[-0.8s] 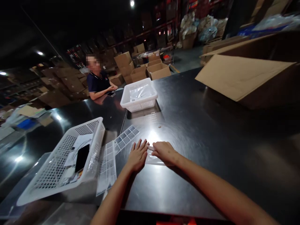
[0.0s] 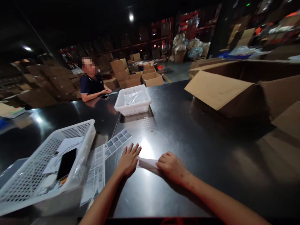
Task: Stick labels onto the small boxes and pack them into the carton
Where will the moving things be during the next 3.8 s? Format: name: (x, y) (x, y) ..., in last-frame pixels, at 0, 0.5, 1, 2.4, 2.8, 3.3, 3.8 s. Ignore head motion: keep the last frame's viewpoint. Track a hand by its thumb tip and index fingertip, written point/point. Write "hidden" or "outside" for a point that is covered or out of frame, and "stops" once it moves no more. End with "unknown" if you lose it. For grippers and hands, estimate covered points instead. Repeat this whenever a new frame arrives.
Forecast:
white backing paper: (149, 165) (148, 159) (148, 159) (147, 182) (155, 206) (151, 203) (151, 203)
small grey label sheet: hidden hidden (126, 153) (129, 154) (128, 158) (122, 175) (94, 198)
left hand: (136, 157)/(141, 148) (133, 155)/(134, 145) (132, 167)/(137, 157) (132, 166)/(136, 156) (132, 167)/(133, 159) (129, 186)/(120, 171) (85, 215)/(93, 199)
right hand: (158, 166)/(159, 169) (156, 153)/(156, 153) (154, 155)/(156, 156) (157, 177)/(160, 182) (162, 188)/(159, 193) (164, 188)/(157, 193) (164, 188)/(156, 193)

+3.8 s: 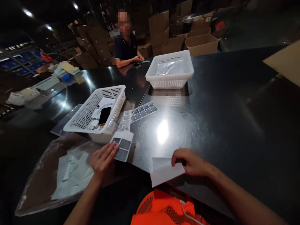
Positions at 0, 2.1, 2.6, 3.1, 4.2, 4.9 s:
white backing paper: (166, 171) (166, 168) (164, 168) (165, 168) (179, 136) (198, 128)
small grey label sheet: (122, 146) hidden (136, 118) hidden hidden hidden
long grey label sheets: (142, 112) hidden (141, 112) (140, 103) (152, 126) (157, 124)
right hand: (182, 167)/(173, 167) (177, 168)/(171, 166) (180, 167)/(171, 165) (180, 166)/(173, 165) (190, 134)/(187, 134) (186, 137)/(188, 132)

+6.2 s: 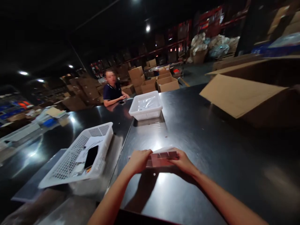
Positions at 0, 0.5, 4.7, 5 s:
white backing paper: (164, 151) (162, 164) hidden hidden
long grey label sheets: (160, 159) (143, 160) (88, 148) (88, 148)
white basket with clear plastic bag: (146, 106) (146, 106) (137, 99) (137, 105)
left hand: (143, 159)/(148, 157) (134, 162)/(134, 162) unknown
right hand: (163, 159)/(164, 157) (164, 154)/(163, 152) (140, 110)/(139, 108) (141, 119)/(139, 122)

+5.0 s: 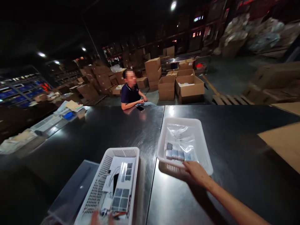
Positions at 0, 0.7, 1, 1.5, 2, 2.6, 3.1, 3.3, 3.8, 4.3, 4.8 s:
white basket with clear plastic bag: (184, 147) (197, 196) (197, 190) stops
small grey box: hidden hidden hidden hidden hidden (177, 192) (170, 189) (166, 195) (167, 203) (168, 201) (173, 190)
small grey box: hidden hidden hidden hidden hidden (181, 172) (186, 180) (186, 172) (191, 170) (188, 180) (186, 188)
left hand: (115, 197)/(110, 193) (165, 208)/(150, 195) (158, 222)/(141, 208) outside/(156, 215) outside (188, 201)/(172, 186) (175, 196)/(162, 183) (170, 198)/(160, 189) (168, 204)/(163, 199) (169, 200)/(167, 198) (176, 189)/(177, 185)
right hand: (189, 169)/(184, 170) (196, 220)/(190, 205) (188, 212)/(187, 202) (186, 209)/(183, 191) (174, 204)/(169, 187) (182, 201)/(181, 180) (185, 183)/(186, 176) (188, 177)/(188, 169) (199, 165)/(187, 171) (193, 171)/(197, 180) (192, 178)/(198, 192)

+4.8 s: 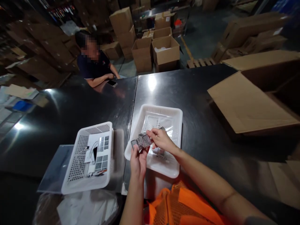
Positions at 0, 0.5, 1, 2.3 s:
small grey box: (136, 144) (139, 147) (144, 150) (143, 151)
small grey box: (162, 129) (162, 129) (160, 131) (150, 145)
left hand: (136, 143)/(138, 140) (139, 144)/(138, 143) (147, 148)/(141, 143) (140, 163)/(132, 160)
right hand: (145, 131)/(150, 140) (147, 135)/(147, 138) (156, 130)/(156, 128) (149, 140)/(148, 140)

